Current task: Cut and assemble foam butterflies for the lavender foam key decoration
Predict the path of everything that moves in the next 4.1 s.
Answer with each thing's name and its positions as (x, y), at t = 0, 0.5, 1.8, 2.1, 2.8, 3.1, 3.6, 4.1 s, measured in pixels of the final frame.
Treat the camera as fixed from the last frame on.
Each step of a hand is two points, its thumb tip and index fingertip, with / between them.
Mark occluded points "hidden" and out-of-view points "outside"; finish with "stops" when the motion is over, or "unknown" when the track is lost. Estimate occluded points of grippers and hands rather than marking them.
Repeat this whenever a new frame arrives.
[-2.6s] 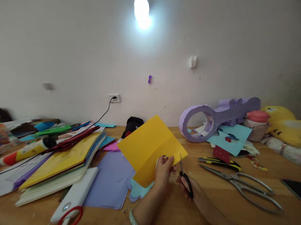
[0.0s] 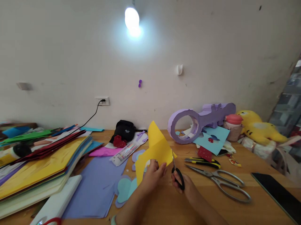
yellow foam sheet: (155, 151) (156, 151) (162, 149) (160, 149) (164, 150) (164, 153) (165, 158) (164, 160)
black-handled scissors: (176, 174) hidden (176, 174) (175, 174) (175, 178) (175, 180) (174, 182) (175, 183)
left hand: (168, 161)/(158, 168) (162, 163)/(155, 167) (159, 155)/(156, 157) (161, 154)/(161, 161) (168, 163)/(160, 174) (164, 166)/(160, 168) (162, 169)/(155, 170) (162, 171)/(152, 172)

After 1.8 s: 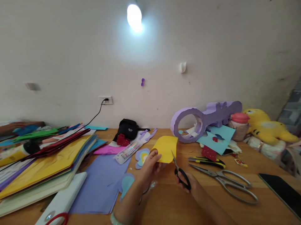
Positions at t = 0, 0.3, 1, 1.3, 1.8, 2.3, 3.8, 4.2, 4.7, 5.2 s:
yellow foam sheet: (165, 148) (164, 148) (168, 150) (168, 153) (168, 158) (168, 160) hidden (178, 164) (176, 157) (177, 157)
black-handled scissors: (180, 173) (179, 173) (179, 177) (179, 180) (178, 181) (178, 183) (181, 185) (181, 182) (181, 177) (181, 177)
left hand: (163, 154)/(159, 156) (165, 153)/(165, 160) (172, 162)/(164, 173) (168, 166)/(164, 167) (166, 168)/(159, 169) (166, 170)/(155, 171) unknown
right hand: (177, 170)/(177, 182) (175, 171)/(179, 183) (173, 175)/(179, 186) (175, 177)/(177, 188) (175, 179)/(178, 191) (176, 181)/(179, 193) (177, 182)/(183, 194) (177, 179)/(182, 189) (179, 173)/(180, 185) (180, 172)/(180, 187)

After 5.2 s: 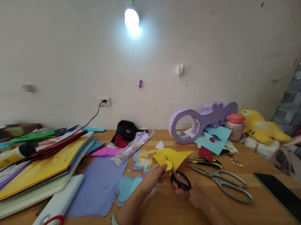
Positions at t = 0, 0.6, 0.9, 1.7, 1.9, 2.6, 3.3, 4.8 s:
yellow foam sheet: (173, 157) (173, 162) (175, 161) (179, 165) (180, 165) (184, 168) (189, 168) (195, 164)
left hand: (169, 162)/(162, 175) (168, 165)/(158, 176) (167, 165)/(167, 173) (161, 170)/(162, 176) (163, 166)/(162, 173) (164, 158)/(166, 168) (163, 157)/(163, 167) (162, 155)/(159, 163)
right hand: (176, 172)/(176, 187) (175, 173)/(175, 188) (174, 171)/(173, 187) (171, 177)/(174, 193) (171, 175)/(174, 189) (170, 175)/(175, 188) (171, 173)/(175, 188) (173, 172)/(172, 187)

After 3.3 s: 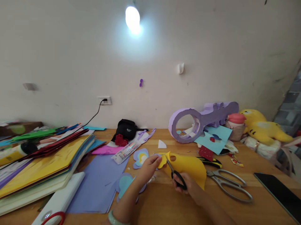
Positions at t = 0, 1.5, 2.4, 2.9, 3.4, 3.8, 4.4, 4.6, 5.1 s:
yellow foam sheet: (189, 167) (195, 163) stops
left hand: (164, 156)/(163, 166) (162, 153)/(159, 162) (166, 156)/(162, 161) (165, 155)/(161, 161) (164, 155)/(160, 160) (164, 156)/(159, 157) (164, 157)/(160, 157) (164, 156)/(159, 157) (167, 157)/(162, 161)
right hand: (171, 172)/(175, 187) (174, 170)/(171, 185) (173, 171)/(174, 186) (173, 171)/(174, 186) (171, 172)/(175, 187) (170, 176)/(178, 187) (170, 179)/(179, 188) (171, 176)/(178, 187) (173, 171)/(176, 184)

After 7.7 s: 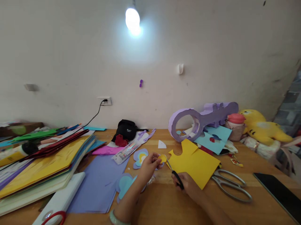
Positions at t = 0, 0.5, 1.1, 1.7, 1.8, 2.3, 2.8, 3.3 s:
black-handled scissors: (174, 175) (181, 169) (184, 165) stops
small yellow foam butterfly cutout: (163, 159) (161, 158) (175, 174) (133, 186) (133, 189) (128, 187) stops
left hand: (165, 158)/(158, 158) (163, 157)/(158, 161) (175, 172)/(168, 177) (130, 179)/(129, 177) (127, 186)/(127, 184) (129, 205)/(131, 187) (131, 205)/(132, 190) (131, 204)/(133, 190)
right hand: (169, 174)/(178, 184) (175, 172)/(179, 177) (170, 173)/(171, 175) (138, 181)/(136, 184) (137, 184)/(134, 187) (134, 183)/(136, 183) (136, 182)/(137, 183) (137, 183)/(138, 185)

